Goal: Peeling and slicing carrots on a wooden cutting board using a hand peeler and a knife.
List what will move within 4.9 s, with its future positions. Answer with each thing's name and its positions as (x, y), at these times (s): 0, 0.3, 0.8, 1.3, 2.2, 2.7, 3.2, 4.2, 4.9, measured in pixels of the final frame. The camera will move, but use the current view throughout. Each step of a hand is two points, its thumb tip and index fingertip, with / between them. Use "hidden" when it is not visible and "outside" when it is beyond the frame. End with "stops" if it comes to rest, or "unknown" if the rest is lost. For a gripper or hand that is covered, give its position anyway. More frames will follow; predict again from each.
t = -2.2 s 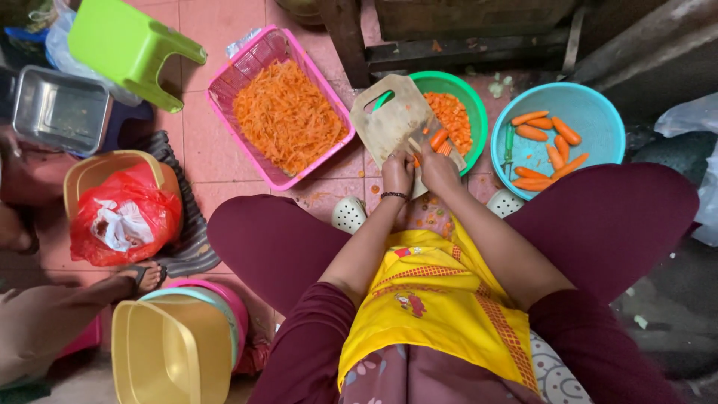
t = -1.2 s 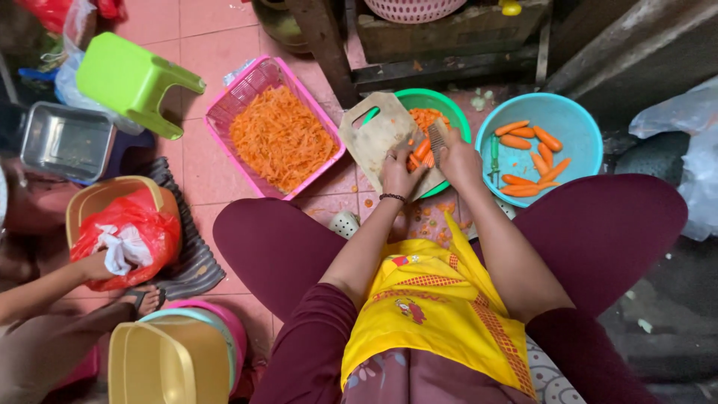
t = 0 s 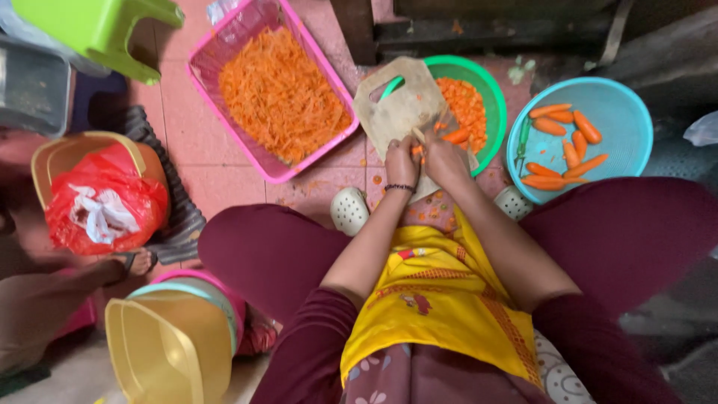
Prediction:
crinkle-cut knife with wooden handle: (426, 130) (425, 135) (420, 135) (447, 134) (429, 127) (425, 131) (425, 135) (440, 145) (426, 129)
carrot slice: (461, 146) (461, 146) (461, 146) (461, 146) (461, 146) (461, 146) (461, 146) (424, 118) (415, 149)
left hand: (418, 154)/(415, 147) (413, 155)/(412, 150) (413, 152)/(408, 150) (414, 154)/(423, 150) (424, 158)/(421, 143) (419, 157)/(415, 147) (414, 156)/(413, 150) (418, 121)/(421, 103) (416, 153)/(413, 146)
right hand: (428, 153)/(430, 147) (428, 160)/(428, 147) (424, 160)/(423, 151) (449, 142)/(462, 124) (434, 154)/(432, 141) (427, 158)/(429, 147) (426, 161)/(432, 143) (445, 164)/(441, 139) (426, 153)/(430, 141)

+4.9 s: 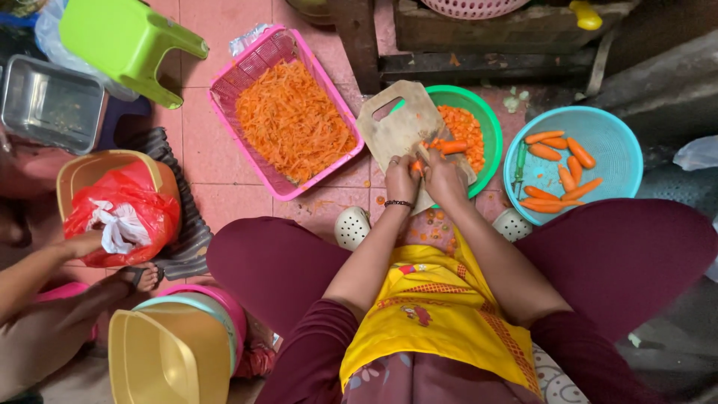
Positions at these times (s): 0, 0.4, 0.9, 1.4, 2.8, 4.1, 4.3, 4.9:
crinkle-cut knife with wooden handle: (426, 148) (425, 151) (421, 155) (441, 156) (424, 144) (474, 142) (470, 150) (412, 173)
thick carrot chunk: (452, 147) (452, 147) (452, 147) (452, 147) (452, 147) (457, 144) (456, 150) (369, 133)
left hand: (417, 171)/(414, 164) (414, 171)/(413, 165) (413, 171)/(412, 168) (413, 168)/(411, 157) (417, 168)/(416, 162) (445, 145)/(449, 128) (449, 161)/(454, 142) (374, 138)/(366, 130)
right hand: (427, 170)/(430, 160) (424, 174)/(427, 161) (420, 177)/(422, 166) (441, 161)/(452, 147) (429, 166)/(429, 159) (481, 158)/(483, 147) (480, 166)/(480, 154) (416, 188)/(422, 183)

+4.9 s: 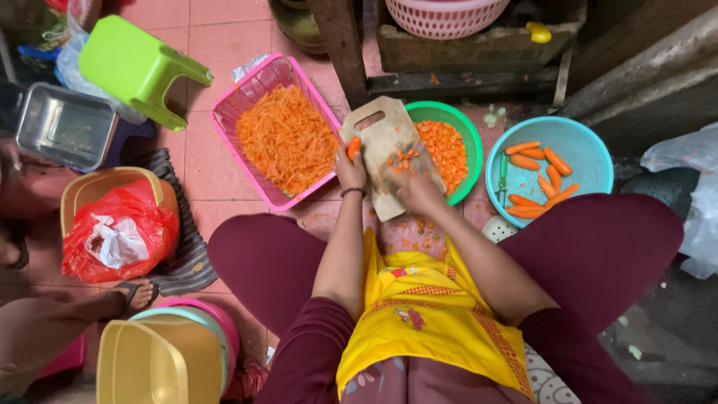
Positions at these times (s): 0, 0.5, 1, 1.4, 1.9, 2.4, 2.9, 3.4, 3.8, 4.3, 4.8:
crinkle-cut knife with wooden handle: (393, 180) (419, 153) (410, 175) (428, 164) (410, 166) (405, 167) (411, 171) (404, 169) (409, 174) (405, 174) (430, 168)
thick carrot chunk: (353, 147) (368, 160) (370, 165) (395, 180) (405, 178) (405, 183) (401, 182) (405, 188) stops
left hand: (358, 152)/(351, 144) (370, 166)/(367, 155) (370, 174)/(369, 161) (389, 177)/(394, 167) (404, 180)/(400, 170) (404, 185)/(400, 176) (406, 187)/(399, 176) (407, 188)/(402, 182) (404, 189)/(402, 184) (406, 186)/(401, 183) (403, 187)/(409, 183)
right hand: (396, 193)/(402, 189) (421, 161)/(428, 150) (422, 182)/(424, 173) (434, 171)/(439, 163) (417, 178)/(420, 159) (414, 181)/(411, 171) (416, 182)/(422, 163) (406, 185)/(409, 174) (411, 190)/(416, 178) (410, 192)/(412, 188) (434, 174)/(441, 164)

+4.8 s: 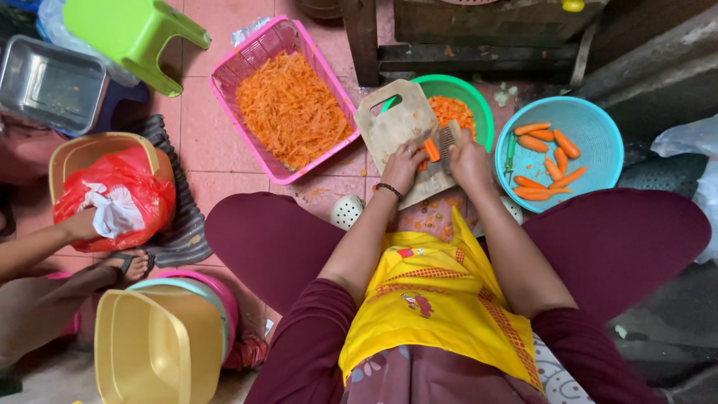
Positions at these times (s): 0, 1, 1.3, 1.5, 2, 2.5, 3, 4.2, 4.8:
crinkle-cut knife with wooden handle: (449, 143) (426, 136) (420, 140) (429, 140) (431, 144) (458, 134) (479, 131) (440, 134) (438, 138)
thick carrot chunk: (423, 163) (419, 155) (416, 159) (419, 161) (423, 164) (436, 155) (440, 120) (430, 155) (428, 156)
left hand: (418, 163)/(425, 158) (418, 161)/(418, 151) (417, 162)/(414, 156) (419, 166)/(417, 160) (420, 166)/(420, 163) (431, 154)/(431, 150) (445, 122)/(443, 114) (430, 159)/(427, 149) (420, 152)/(422, 148)
right hand: (453, 149)/(461, 139) (430, 153)/(431, 145) (420, 155)/(425, 148) (430, 156)/(433, 146) (435, 156)/(435, 146) (464, 138)/(474, 125) (481, 140)/(487, 135) (440, 153)/(445, 139) (440, 156)/(446, 146)

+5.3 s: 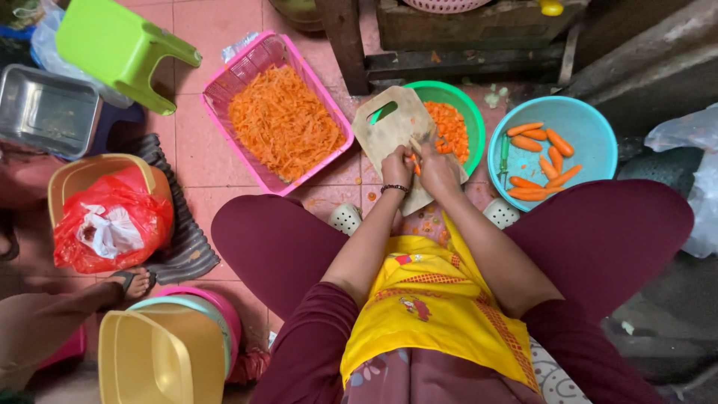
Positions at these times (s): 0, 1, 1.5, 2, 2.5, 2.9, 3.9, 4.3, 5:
wooden cutting board: (401, 140) (401, 140) (401, 140) (401, 140) (401, 140) (401, 140) (397, 148) (402, 156) (407, 145)
crinkle-cut knife with wooden handle: (420, 145) (427, 144) (423, 139) (422, 143) (416, 150) (416, 154) (444, 133) (447, 119) (548, 136)
left hand: (408, 160)/(410, 156) (412, 170)/(409, 154) (417, 162)/(416, 154) (415, 163)/(413, 158) (410, 167)/(407, 167) (405, 165)/(405, 165) (372, 169)/(350, 151) (377, 175)/(356, 151) (385, 165)/(363, 142)
right hand: (423, 161)/(426, 158) (432, 160)/(435, 152) (430, 160)/(428, 155) (427, 163)/(428, 157) (420, 170)/(420, 164) (417, 169)/(420, 164) (447, 141)/(453, 130) (445, 133)/(453, 124) (549, 140)/(558, 140)

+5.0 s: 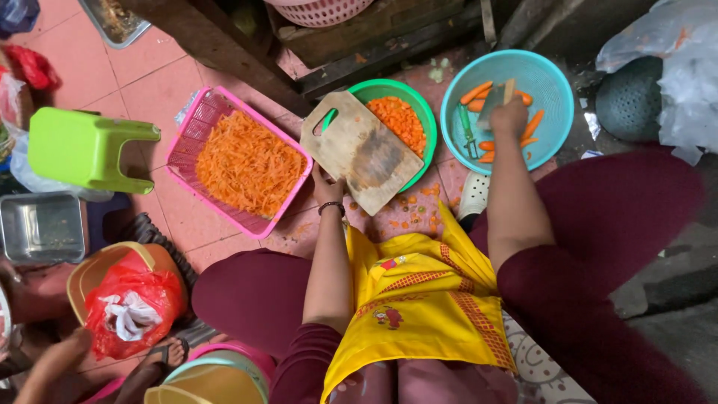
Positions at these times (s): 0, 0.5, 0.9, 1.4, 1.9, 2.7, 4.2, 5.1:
wooden cutting board: (360, 151) (362, 149) (360, 149) (345, 152) stops
crinkle-cut knife with wooden handle: (497, 101) (478, 144) (472, 142) (451, 109) (380, 146) (371, 155) (368, 160) (360, 154)
whole peeled carrot: (489, 146) (489, 138) (489, 132) (459, 92) (375, 161) (370, 166) (355, 174) (350, 173)
left hand: (344, 178)/(317, 162) (342, 173)/(316, 158) (341, 175)/(315, 158) (351, 159)/(349, 150) (384, 174)/(373, 157) (374, 174)/(375, 161) (359, 185)/(350, 174) (364, 179)/(355, 166)
right hand: (499, 105)/(508, 102) (478, 147)/(491, 136) (474, 147)/(486, 141) (452, 119)/(458, 112) (389, 166)/(393, 150) (388, 162)/(384, 153) (372, 167)/(367, 151) (366, 173)/(366, 155)

